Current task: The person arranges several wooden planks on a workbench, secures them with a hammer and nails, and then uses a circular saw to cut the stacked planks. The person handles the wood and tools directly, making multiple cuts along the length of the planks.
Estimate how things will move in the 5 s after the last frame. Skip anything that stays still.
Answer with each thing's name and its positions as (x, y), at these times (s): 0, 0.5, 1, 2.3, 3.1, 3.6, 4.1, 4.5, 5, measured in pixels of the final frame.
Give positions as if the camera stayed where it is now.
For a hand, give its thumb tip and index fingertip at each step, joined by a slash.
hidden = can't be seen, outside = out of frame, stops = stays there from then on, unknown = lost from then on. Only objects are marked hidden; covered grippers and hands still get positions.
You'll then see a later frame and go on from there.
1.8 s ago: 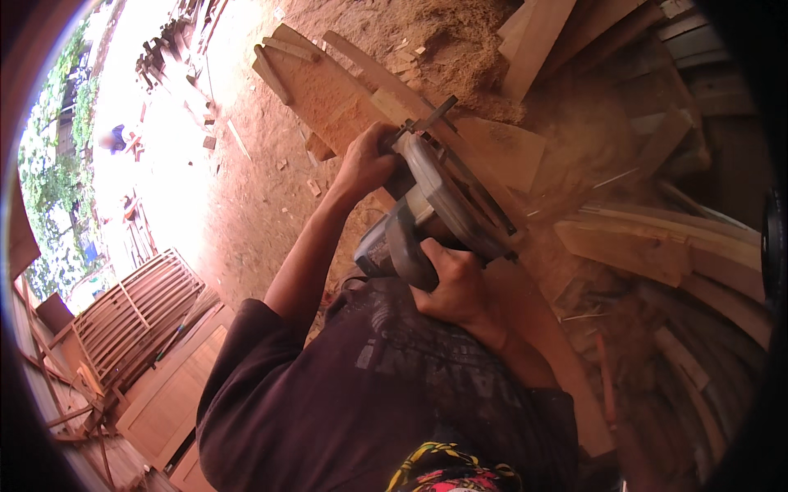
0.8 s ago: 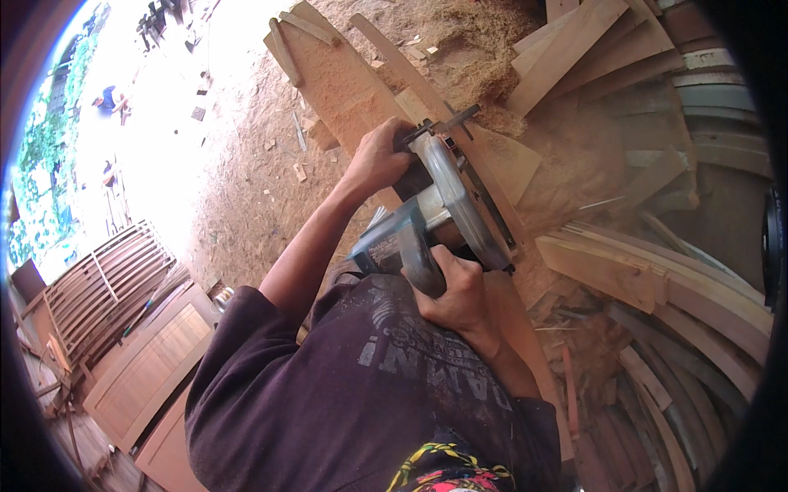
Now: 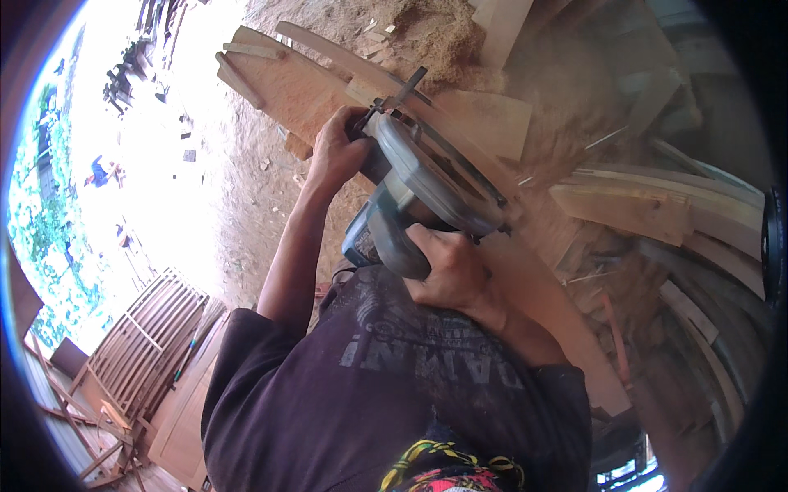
circular saw with wooden guide: (412, 191) (407, 192) (405, 192) (401, 194) stops
left hand: (369, 139)/(368, 115) (363, 139)/(363, 115) (361, 135)/(360, 114) (354, 137)/(357, 113) (351, 139)/(356, 114) (356, 136)/(356, 113) stops
right hand: (405, 260)/(414, 244) (399, 270)/(405, 241) (397, 264)/(405, 245) (394, 270)/(398, 245) (392, 271)/(395, 244) (388, 273)/(393, 243) stops

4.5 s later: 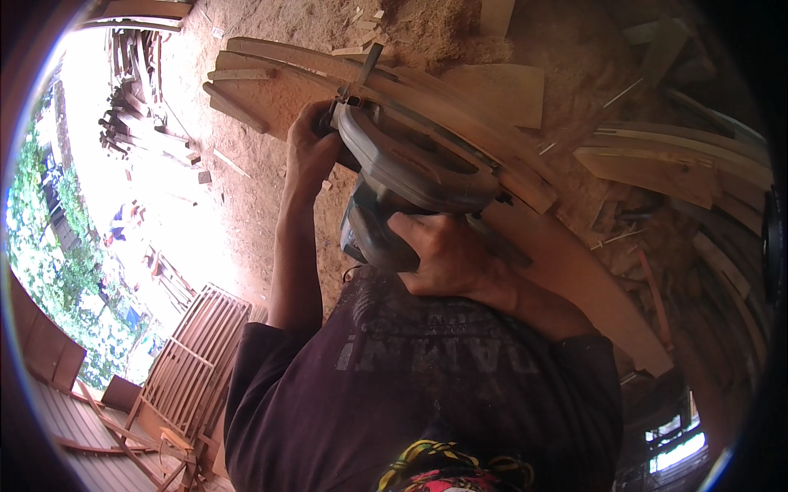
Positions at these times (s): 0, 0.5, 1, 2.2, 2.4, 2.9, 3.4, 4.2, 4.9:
circular saw with wooden guide: (396, 178) (396, 179) (395, 179) (393, 178) (391, 177) (347, 158) (280, 167) (376, 258) (402, 266)
left hand: (341, 132)/(339, 106) (344, 127)/(339, 106) (342, 127)/(338, 104) (341, 125)/(334, 104) (339, 125)/(332, 102) (292, 107)/(289, 88) (203, 160)/(186, 124) (302, 249)/(278, 210) (326, 246)/(303, 213)
right hand: (399, 264)/(401, 237) (398, 265)/(400, 236) (398, 266)/(399, 237) (395, 258)/(396, 237) (393, 262)/(394, 234) (350, 235)/(343, 210) (324, 259)/(301, 229) (413, 348)/(395, 319) (435, 355)/(423, 328)

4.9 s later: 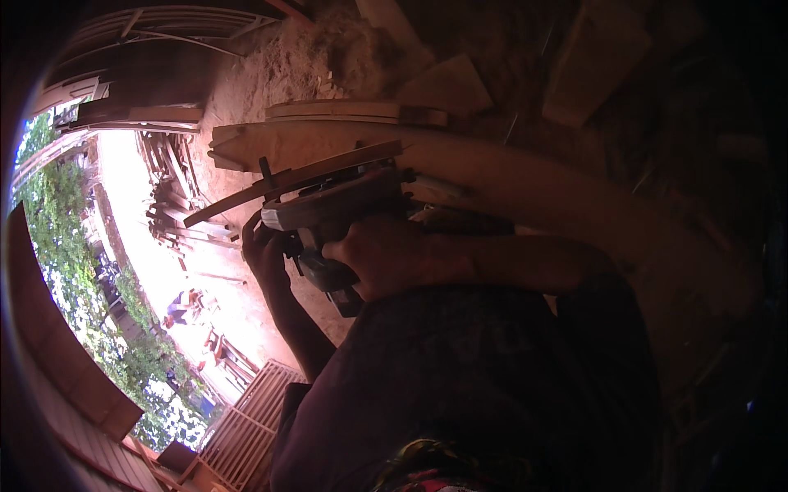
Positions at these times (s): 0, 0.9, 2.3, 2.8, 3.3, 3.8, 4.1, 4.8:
circular saw with wooden guide: (326, 221) (301, 224) (312, 225) (398, 157) (371, 155) (371, 143) (390, 189) (399, 166)
left hand: (281, 230)/(262, 209) (278, 235)/(259, 224) (268, 216)/(243, 200) (356, 132)/(328, 109) (434, 124)/(420, 92) (485, 152)/(479, 130) (463, 132)/(454, 121) (334, 116)/(337, 130)
right hand: (353, 287)/(337, 261) (317, 269)/(289, 243) (340, 291)/(311, 255) (400, 218)/(397, 201) (407, 221)/(405, 193) (414, 224)/(410, 199) (420, 227)/(409, 200) (408, 235)/(399, 206)

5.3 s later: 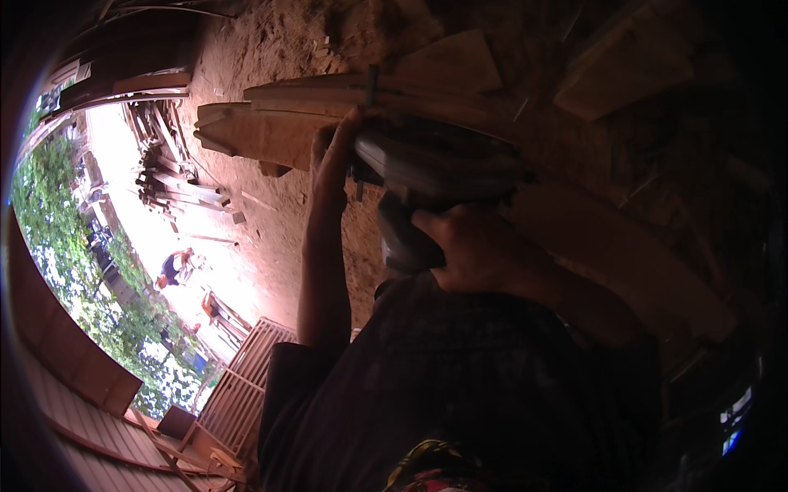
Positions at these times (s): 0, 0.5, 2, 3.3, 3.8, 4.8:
circular saw with wooden guide: (427, 184) (411, 171) (372, 164) (341, 159) (331, 157) (316, 153)
left hand: (351, 108)/(355, 122) (339, 108)/(339, 122) (301, 109)/(311, 122) (277, 122)/(294, 120) (274, 137)/(284, 116) (280, 129)/(274, 112)
right hand: (435, 265)/(422, 228) (423, 260)/(412, 224) (379, 245)/(371, 212) (345, 235)/(340, 206) (334, 233)/(328, 203) (312, 227)/(309, 198)

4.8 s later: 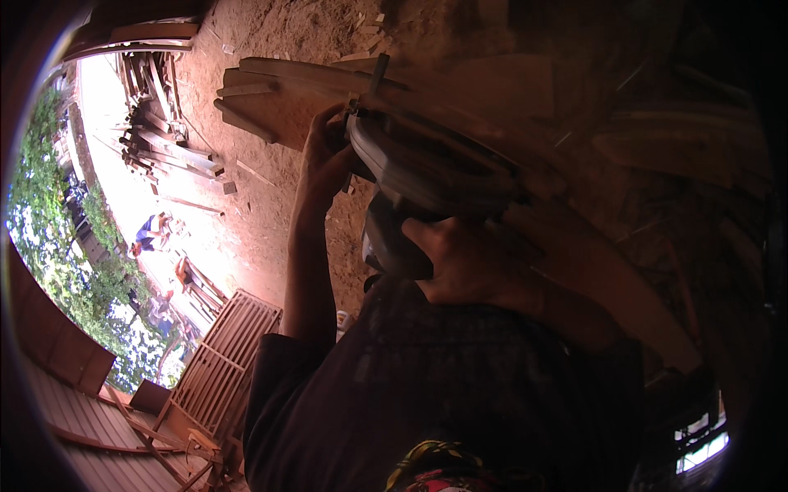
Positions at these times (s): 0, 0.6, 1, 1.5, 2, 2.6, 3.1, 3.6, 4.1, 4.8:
circular saw with wooden guide: (419, 187) (408, 182) (402, 179) (395, 177) (389, 174) (380, 169) (372, 167) (354, 159) (294, 140) (342, 222)
left hand: (363, 138)/(348, 108) (353, 134)/(345, 108) (348, 132)/(341, 106) (341, 129)/(336, 105) (336, 131)/(332, 105) (328, 128)/(323, 101) (322, 125)/(317, 100) (307, 120)/(304, 95) (237, 124)/(221, 94) (309, 221)/(277, 203)
right hand: (415, 278)/(416, 246) (407, 271)/(404, 238) (401, 269)/(396, 236) (392, 265)/(389, 231) (385, 263)/(385, 230) (377, 258)/(373, 225) (366, 251)/(363, 221) (350, 238)/(343, 208) (302, 220)/(288, 185) (371, 285)/(350, 258)

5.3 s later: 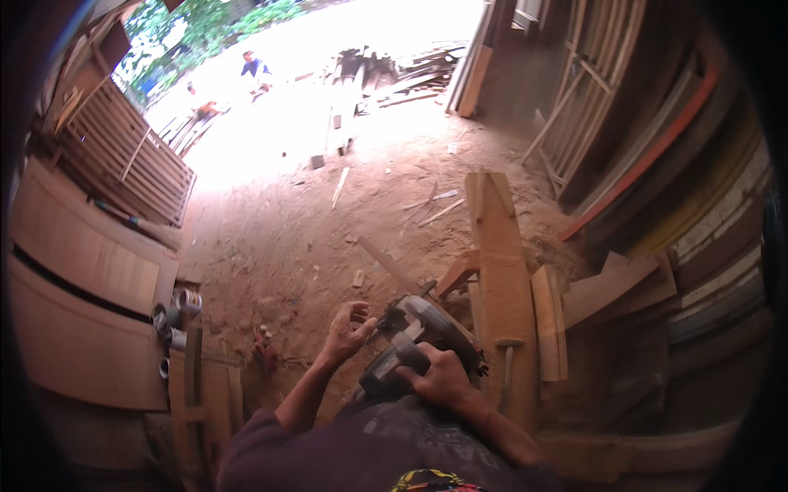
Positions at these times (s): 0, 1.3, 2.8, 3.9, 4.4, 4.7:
circular saw with wooden guide: (419, 341) (300, 294) (353, 151) (395, 105) (433, 99) (442, 91)
left hand: (377, 320)/(369, 307) (305, 319)/(302, 313) (344, 151)/(342, 160) (392, 103)/(383, 111) (424, 95)/(421, 101) (433, 89)/(433, 97)
right hand: (399, 369)/(411, 354) (284, 299)/(292, 285) (410, 220)/(406, 236) (477, 128)/(468, 134) (464, 115)/(462, 122) (443, 88)/(454, 99)

